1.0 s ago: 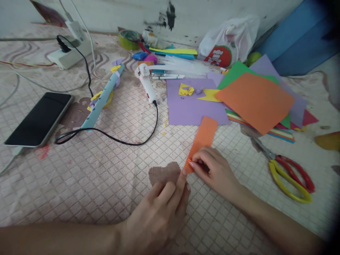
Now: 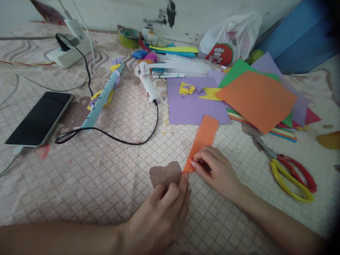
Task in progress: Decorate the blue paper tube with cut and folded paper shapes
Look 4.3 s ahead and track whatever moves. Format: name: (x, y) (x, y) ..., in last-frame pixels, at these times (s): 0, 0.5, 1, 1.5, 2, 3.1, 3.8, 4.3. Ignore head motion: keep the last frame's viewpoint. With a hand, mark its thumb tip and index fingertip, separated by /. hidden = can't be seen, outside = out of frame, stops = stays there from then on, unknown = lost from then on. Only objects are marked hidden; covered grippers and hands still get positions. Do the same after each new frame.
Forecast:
left hand: (181, 213)/(190, 189) (183, 212)/(190, 188) (182, 211)/(190, 189) (183, 210)/(191, 188) (182, 207)/(189, 188) (181, 208)/(189, 188) (173, 205)/(186, 189) (189, 201)/(201, 180)

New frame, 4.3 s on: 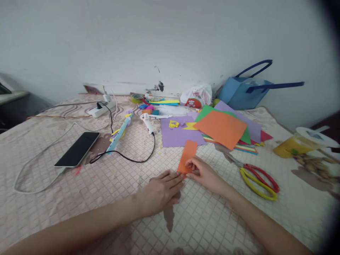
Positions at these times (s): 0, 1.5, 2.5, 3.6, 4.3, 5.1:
orange paper strip: (188, 156) (178, 160) (186, 200) (184, 198) (179, 197) (175, 212)
left hand: (180, 202)/(188, 185) (176, 167)/(173, 161) (169, 156)/(166, 162) (170, 156)/(169, 162) (173, 163)/(169, 167) (177, 172)/(172, 176)
right hand: (189, 174)/(187, 168) (178, 160)/(181, 161) (171, 179)/(169, 179) (172, 166)/(177, 172) (174, 166)/(178, 171) (177, 163)/(182, 172)

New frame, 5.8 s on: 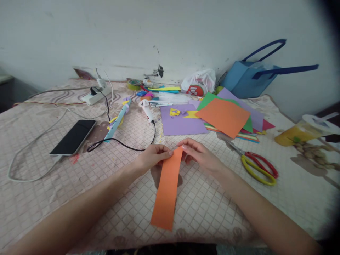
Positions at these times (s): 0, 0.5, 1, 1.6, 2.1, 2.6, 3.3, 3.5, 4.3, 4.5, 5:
orange paper strip: (168, 187) (162, 181) (157, 177) (157, 179) (165, 152) (157, 156) (155, 154) (154, 153) (154, 156) stops
left hand: (176, 153)/(172, 158) (175, 158)/(174, 152) (174, 151)/(171, 155) (175, 163)/(176, 156) (160, 156)/(172, 147) (172, 181)/(177, 174) (174, 163)/(173, 168) (174, 164)/(173, 167) (178, 186)/(184, 172) stops
right hand: (182, 146)/(179, 149) (181, 150)/(179, 149) (188, 155)/(180, 148) (185, 160)/(177, 162) (185, 157)/(180, 160) (185, 171)/(181, 171) (187, 164)/(186, 164) (186, 161)/(187, 164) (186, 161)/(186, 164) (185, 161)/(186, 164) (190, 156)/(189, 159)

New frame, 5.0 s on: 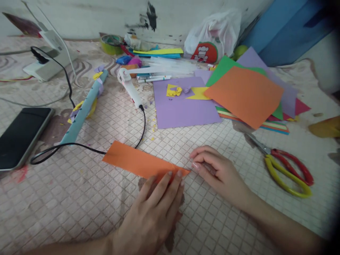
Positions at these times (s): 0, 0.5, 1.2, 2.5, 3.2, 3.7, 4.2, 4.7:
right hand: (197, 164)/(195, 170) (195, 172)/(193, 173) (193, 170)/(190, 173) (202, 176)/(189, 170) (204, 188)/(189, 177) (200, 188)/(185, 177) (197, 176)/(190, 171) (189, 172)/(190, 172)

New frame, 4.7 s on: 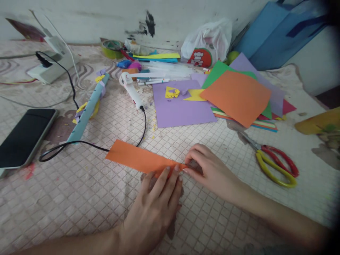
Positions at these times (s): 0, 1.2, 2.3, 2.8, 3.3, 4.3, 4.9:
orange paper strip: (143, 159) (152, 147) (147, 148) (143, 145) (142, 145) (148, 148) (147, 148)
left hand: (179, 203)/(182, 181) (180, 203)/(182, 199) (173, 177)/(173, 178) (173, 177)/(172, 177) (173, 178)/(171, 179) (175, 181)/(173, 178) (173, 178)/(171, 176)
right hand: (188, 167)/(188, 167) (189, 154)/(189, 148) (183, 166)/(180, 184) (173, 183)/(184, 191) (174, 182)/(178, 189) stops

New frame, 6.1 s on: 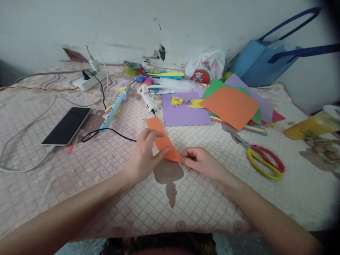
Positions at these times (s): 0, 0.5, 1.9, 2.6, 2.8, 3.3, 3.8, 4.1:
left hand: (167, 148)/(164, 138) (174, 156)/(168, 159) (173, 156)/(169, 160) (173, 156)/(169, 158) stops
right hand: (183, 161)/(185, 166) (188, 160)/(184, 162) (195, 178)/(182, 167) (198, 176)/(187, 166) (191, 179)/(180, 165) stops

